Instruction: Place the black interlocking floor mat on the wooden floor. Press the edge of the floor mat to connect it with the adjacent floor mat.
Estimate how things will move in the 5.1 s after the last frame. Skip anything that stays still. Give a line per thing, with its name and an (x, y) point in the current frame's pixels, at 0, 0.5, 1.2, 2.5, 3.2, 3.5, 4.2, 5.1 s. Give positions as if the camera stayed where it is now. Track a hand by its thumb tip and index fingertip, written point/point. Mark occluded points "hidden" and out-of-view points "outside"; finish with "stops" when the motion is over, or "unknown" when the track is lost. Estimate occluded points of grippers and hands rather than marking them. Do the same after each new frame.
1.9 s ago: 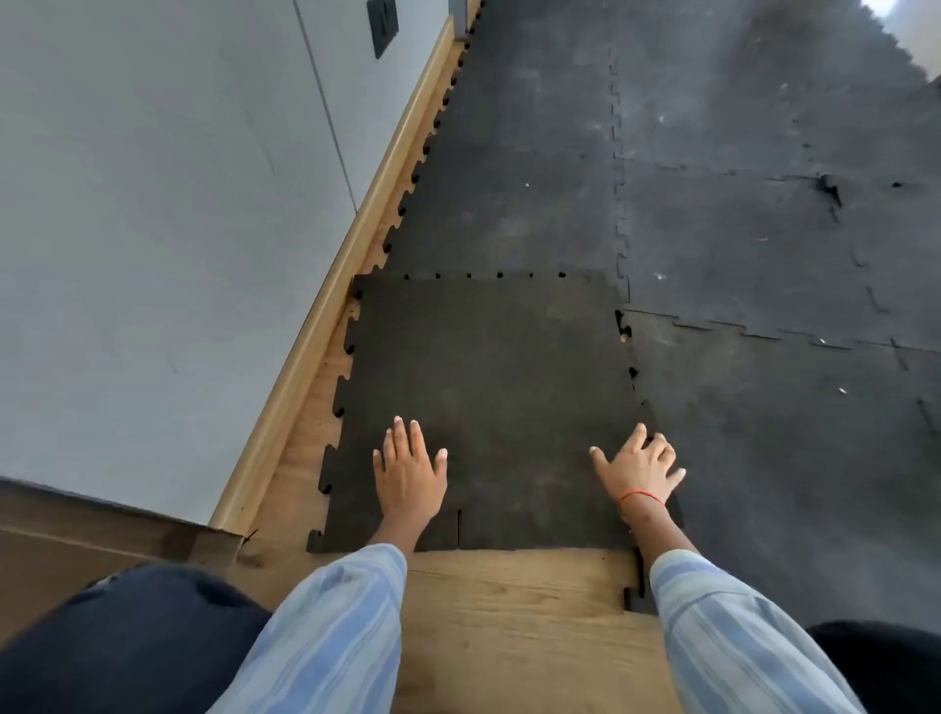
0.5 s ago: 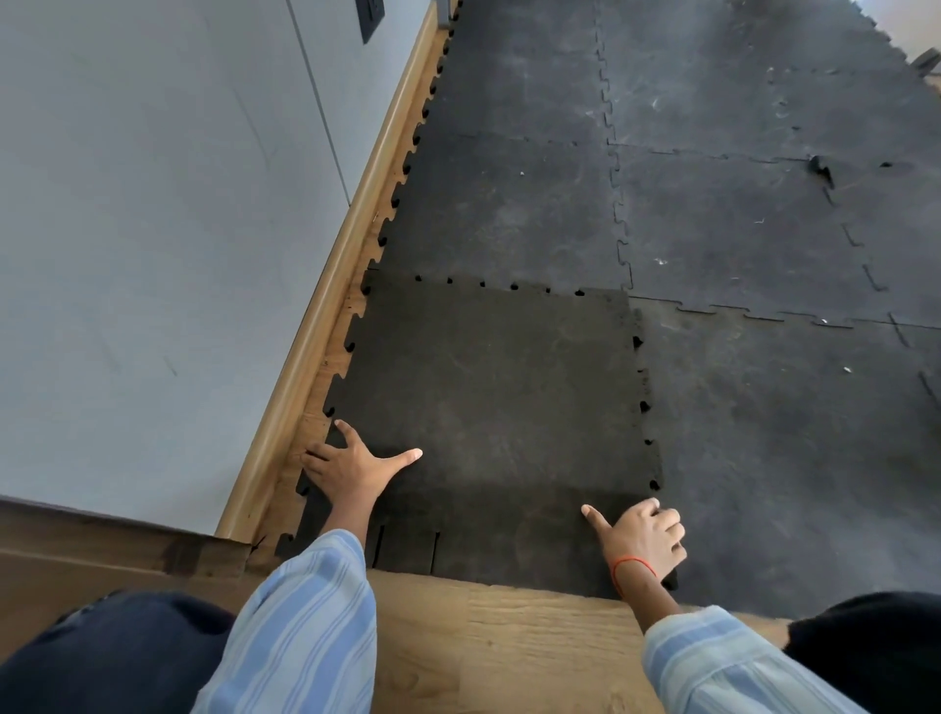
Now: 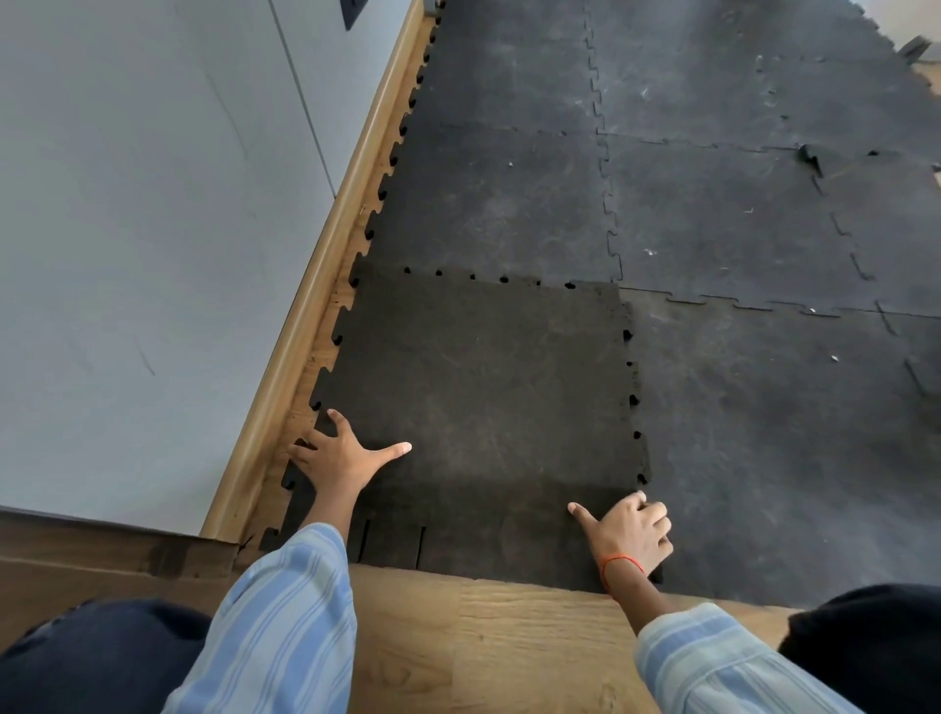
left hand: (407, 442)/(332, 409) (403, 447)/(328, 413) (404, 450)/(329, 416) (511, 473)/(453, 438) (517, 471)/(460, 437) (516, 470)/(460, 436) (519, 453)/(487, 431) (535, 442)/(514, 382)
right hand: (574, 500)/(645, 498) (577, 496)/(647, 487) (565, 475)/(613, 457) (595, 513)/(655, 499) (602, 506)/(664, 494) (582, 463)/(629, 439) (592, 374)/(619, 373) (576, 388)/(620, 370)

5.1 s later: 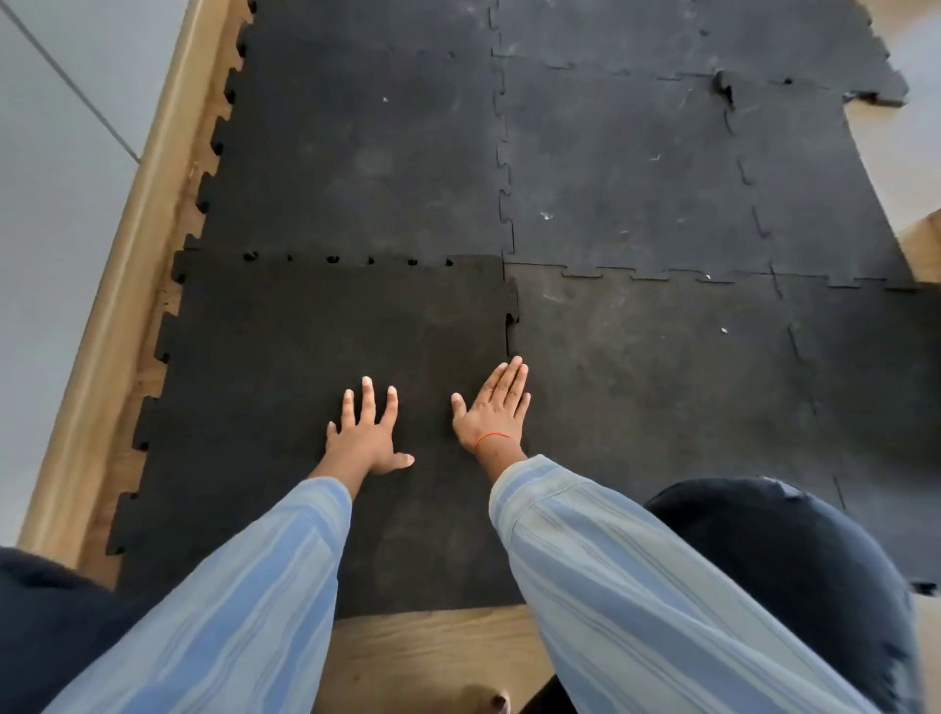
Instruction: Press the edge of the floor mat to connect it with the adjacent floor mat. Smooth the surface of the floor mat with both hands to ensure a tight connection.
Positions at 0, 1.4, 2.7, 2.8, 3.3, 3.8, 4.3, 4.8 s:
left hand: (413, 459)/(391, 390) (414, 449)/(392, 388) (414, 448)/(393, 387) (414, 451)/(392, 388) (415, 450)/(394, 386) (410, 420)/(395, 329) (409, 418)/(398, 323) (415, 309)/(394, 266)
right hand: (457, 393)/(507, 366) (468, 401)/(512, 357) (462, 406)/(512, 371) (458, 417)/(507, 383) (469, 402)/(512, 367) (471, 365)/(514, 327) (457, 318)/(503, 281) (446, 307)/(472, 267)

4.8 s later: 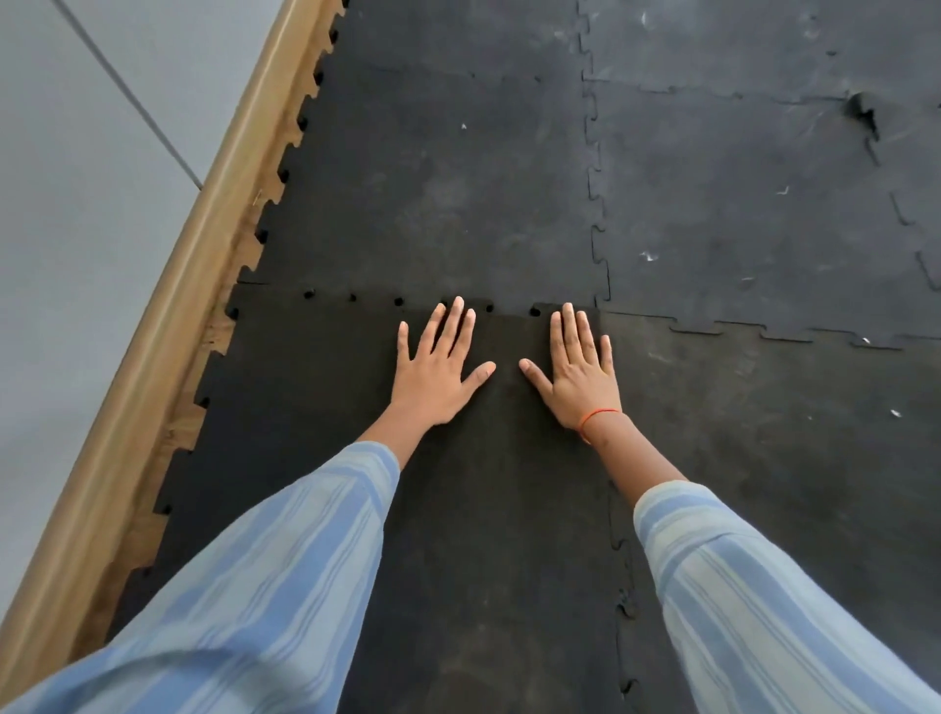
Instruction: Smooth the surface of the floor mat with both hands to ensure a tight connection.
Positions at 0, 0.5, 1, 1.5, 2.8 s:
left hand: (490, 363)/(466, 310) (488, 357)/(467, 309) (392, 345)/(356, 299) (395, 342)/(332, 282) (510, 349)/(503, 309)
right hand: (526, 362)/(559, 314) (520, 329)/(552, 292) (441, 344)/(454, 305) (429, 336)/(451, 293) (516, 367)/(554, 320)

